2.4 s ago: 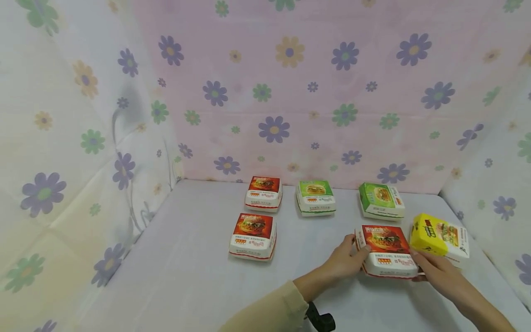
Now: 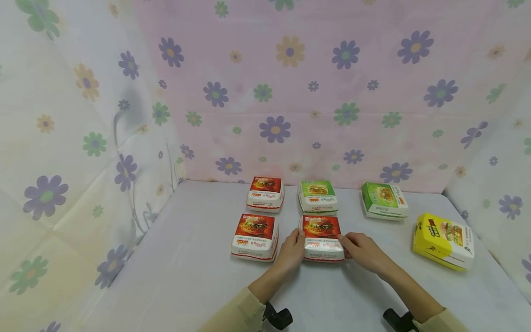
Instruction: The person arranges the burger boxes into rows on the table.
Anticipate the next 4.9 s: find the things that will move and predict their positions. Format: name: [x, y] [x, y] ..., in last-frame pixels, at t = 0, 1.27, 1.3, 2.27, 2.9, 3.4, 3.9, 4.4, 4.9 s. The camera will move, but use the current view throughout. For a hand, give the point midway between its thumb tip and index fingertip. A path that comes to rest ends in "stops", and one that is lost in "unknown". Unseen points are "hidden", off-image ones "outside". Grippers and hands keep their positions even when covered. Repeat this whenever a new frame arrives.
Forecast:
left hand: [296, 228] [295, 230] [295, 230] [316, 225] [350, 213] [364, 203] stops
right hand: [332, 240] [342, 245] [343, 245] [364, 232] [403, 197] [403, 184] [398, 183] [393, 186] [393, 190]

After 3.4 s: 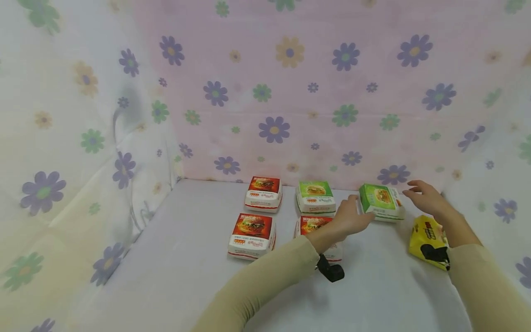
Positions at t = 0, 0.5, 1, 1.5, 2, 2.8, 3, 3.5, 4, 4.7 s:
green burger box: [382, 201] [382, 202] [382, 201] [381, 202] [379, 202] [377, 200] [376, 201] [371, 200] [366, 198] [366, 198]
left hand: [361, 204] [357, 199] [360, 201] [360, 201] [352, 197] [361, 209] [357, 206] [352, 203] [347, 202] [349, 200]
right hand: [401, 186] [395, 185] [391, 188] [390, 193] [396, 196] [387, 196] [386, 197] [381, 199] stops

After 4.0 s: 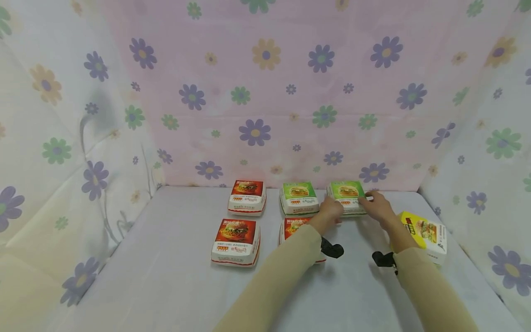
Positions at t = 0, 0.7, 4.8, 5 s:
left hand: [330, 202] [332, 199] [392, 248] [391, 247]
right hand: [358, 197] [360, 198] [434, 242] [431, 240]

